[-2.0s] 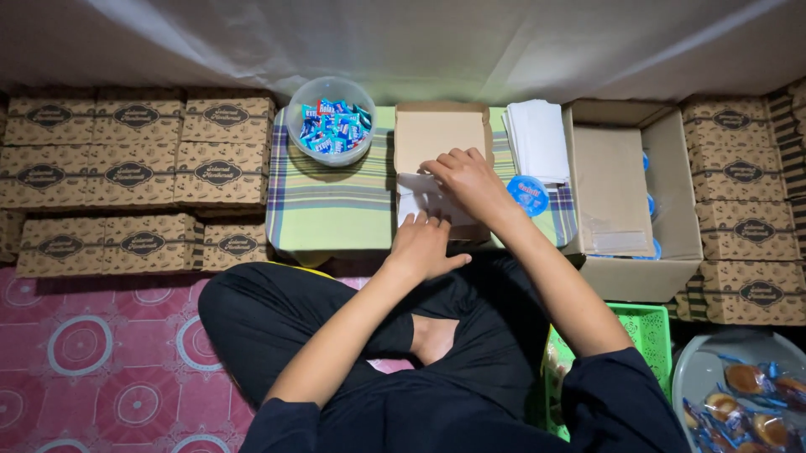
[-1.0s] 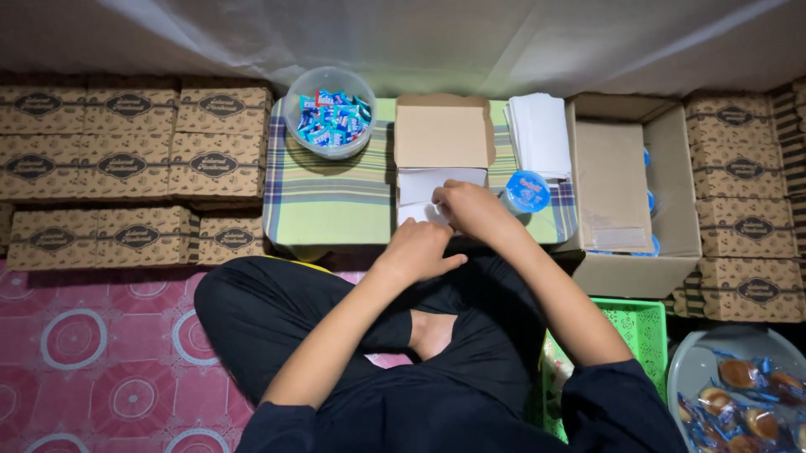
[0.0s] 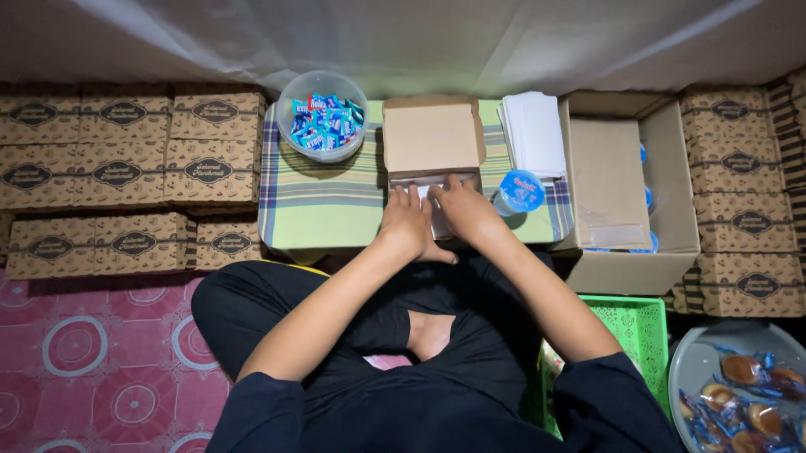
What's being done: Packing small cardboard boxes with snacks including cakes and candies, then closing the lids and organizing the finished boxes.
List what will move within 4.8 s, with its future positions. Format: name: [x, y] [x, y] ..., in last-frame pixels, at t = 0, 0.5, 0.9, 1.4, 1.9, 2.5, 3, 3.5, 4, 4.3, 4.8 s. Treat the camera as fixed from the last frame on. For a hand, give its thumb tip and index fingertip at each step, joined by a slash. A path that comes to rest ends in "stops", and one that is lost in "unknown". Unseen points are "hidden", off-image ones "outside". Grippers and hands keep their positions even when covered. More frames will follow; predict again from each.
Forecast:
sealed water cup with blue lid: [518, 194] [518, 194] [518, 194] [520, 198] [471, 238] [420, 232] [429, 233] [427, 233] [410, 235] [429, 224] [403, 211]
left hand: [455, 262]/[424, 200] [459, 270]/[421, 232] [443, 262]/[418, 235] [416, 269]/[407, 238] [434, 274]/[423, 224] [423, 256]/[416, 233] [421, 263]/[408, 225] [427, 252]/[404, 237] [418, 251]/[415, 244] [411, 253]/[407, 232] [398, 237]/[380, 205]
right hand: [453, 211]/[436, 190] [451, 214]/[446, 211] [462, 228]/[454, 211] [509, 220]/[525, 178] [463, 262]/[474, 212] [419, 255]/[432, 212] [414, 255]/[445, 200] [417, 249]/[434, 213] [429, 241]/[427, 216] [451, 213]/[450, 205] [419, 200]/[414, 195]

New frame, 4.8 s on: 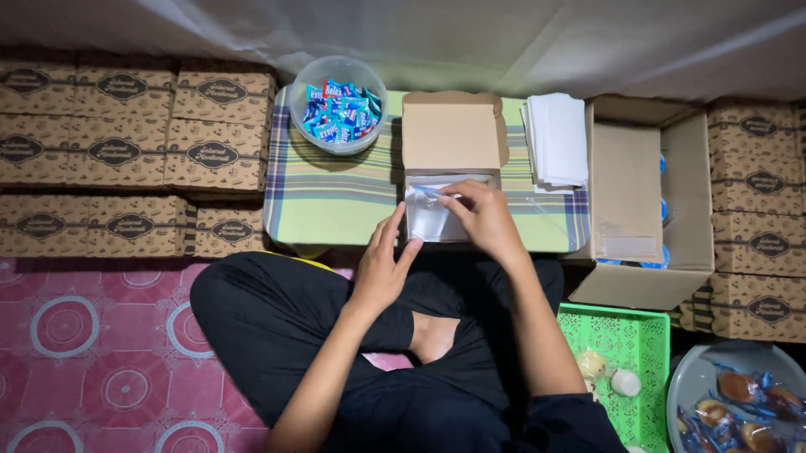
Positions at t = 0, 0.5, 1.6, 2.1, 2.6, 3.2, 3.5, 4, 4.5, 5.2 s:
thin clear straw: [544, 204] [544, 204] [544, 204] [542, 207] [482, 209] [439, 182] [438, 184] [439, 186] hidden hidden
left hand: [419, 240]/[402, 203] [421, 239]/[409, 202] [415, 252]/[401, 217] [410, 257]/[406, 231] [417, 226]/[414, 207] [421, 191]/[419, 186] [439, 222]/[437, 194] [443, 241]/[431, 192] stops
right hand: [444, 202]/[439, 196] [433, 202]/[426, 195] [552, 223]/[556, 216] [552, 217]/[555, 216] [491, 215]/[485, 206] [451, 188]/[454, 189] [447, 185]/[450, 193] [454, 187]/[447, 193] [467, 191]/[461, 193] [459, 221]/[462, 216]

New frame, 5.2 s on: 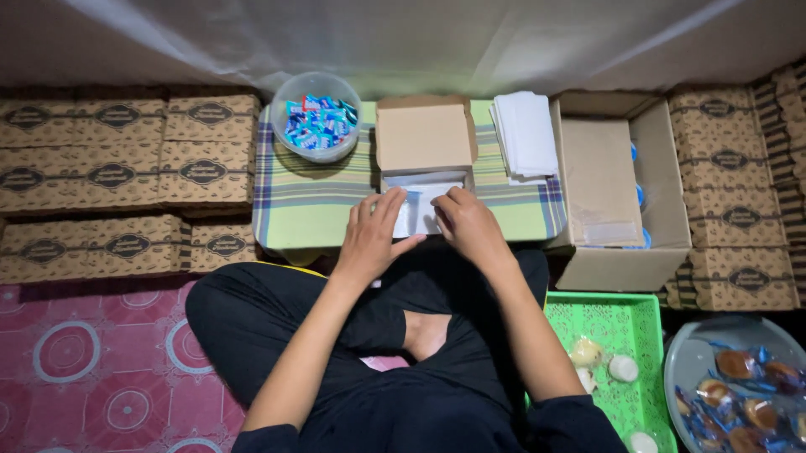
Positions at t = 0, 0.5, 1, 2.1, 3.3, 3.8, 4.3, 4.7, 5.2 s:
yellow cake in clear wrap: [586, 352] [586, 352] [586, 352] [586, 352] [593, 342] [618, 313] [423, 277] [387, 248] [393, 267]
left hand: [422, 238]/[404, 191] [412, 247]/[410, 193] [405, 248]/[411, 191] [388, 245]/[387, 216] [386, 248]/[386, 214] [382, 250]/[380, 226] [409, 267]/[414, 246] [357, 240]/[370, 236] [354, 241]/[377, 253]
right hand: [438, 217]/[441, 212] [442, 215]/[438, 209] [444, 215]/[441, 210] [500, 215]/[498, 209] [575, 352]/[598, 339] [597, 311]/[621, 311] [415, 313]/[423, 256] [438, 236]/[424, 225] [429, 230]/[414, 247]

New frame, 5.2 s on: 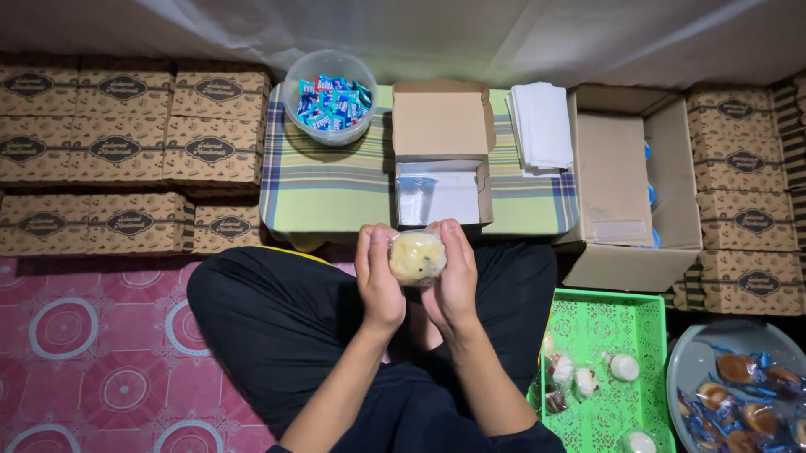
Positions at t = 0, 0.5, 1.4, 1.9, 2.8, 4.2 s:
yellow cake in clear wrap: [417, 257] [419, 267] [399, 245] [407, 241] [463, 198] [459, 204]
left hand: [375, 229]/[399, 242] [391, 239]/[408, 236] [358, 226]/[389, 207] [366, 236]/[398, 209] [444, 197]/[440, 202] [435, 230]/[439, 187]
right hand: [451, 221]/[435, 237] [438, 239]/[434, 231] [431, 264]/[446, 243] [386, 283]/[434, 229] [487, 197]/[465, 181] [476, 200]/[470, 189]

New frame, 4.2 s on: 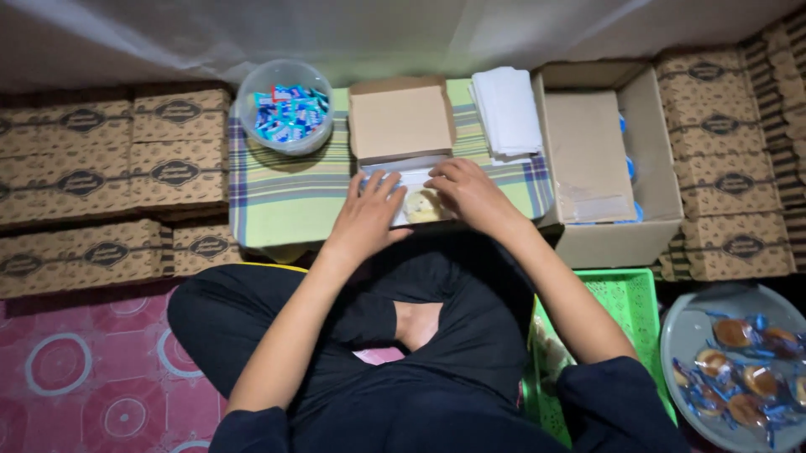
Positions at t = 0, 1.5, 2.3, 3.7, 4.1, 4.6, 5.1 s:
Susu Vanila bun packet: hidden outside [461, 257] [406, 277] [409, 274] [409, 274] [422, 260]
left hand: [404, 234]/[402, 190] [391, 243]/[399, 199] [456, 251]/[457, 222] [354, 255]/[389, 252] [365, 250]/[377, 255] [367, 253]/[381, 267] [402, 276]/[389, 262]
right hand: [441, 198]/[433, 188] [718, 345]/[770, 342] [483, 260]/[493, 256] [432, 248]/[424, 254] [442, 249]/[430, 256] [441, 241]/[430, 255] [464, 232]/[450, 244]

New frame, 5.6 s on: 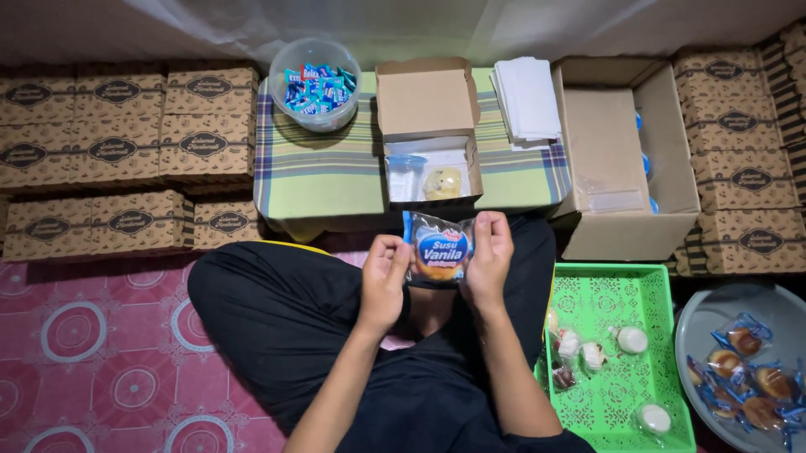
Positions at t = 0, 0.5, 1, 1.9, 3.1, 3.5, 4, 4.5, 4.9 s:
Susu Vanila bun packet: [440, 250] [431, 261] [453, 175] [445, 162] stops
left hand: [405, 245]/[408, 248] [393, 229]/[407, 252] [429, 159]/[422, 154] [439, 171]/[435, 146] [429, 185]/[428, 154] [383, 202]/[379, 179] [385, 198]/[382, 183] [314, 92]/[314, 84] [322, 83]/[327, 82]
right hand: [486, 214]/[475, 225] [478, 224]/[466, 233] [494, 142]/[495, 148] [461, 167]/[460, 146] [480, 164]/[479, 154] [527, 142]/[529, 135] [483, 149]/[478, 151] [480, 157]/[476, 157] [476, 157]/[473, 156]

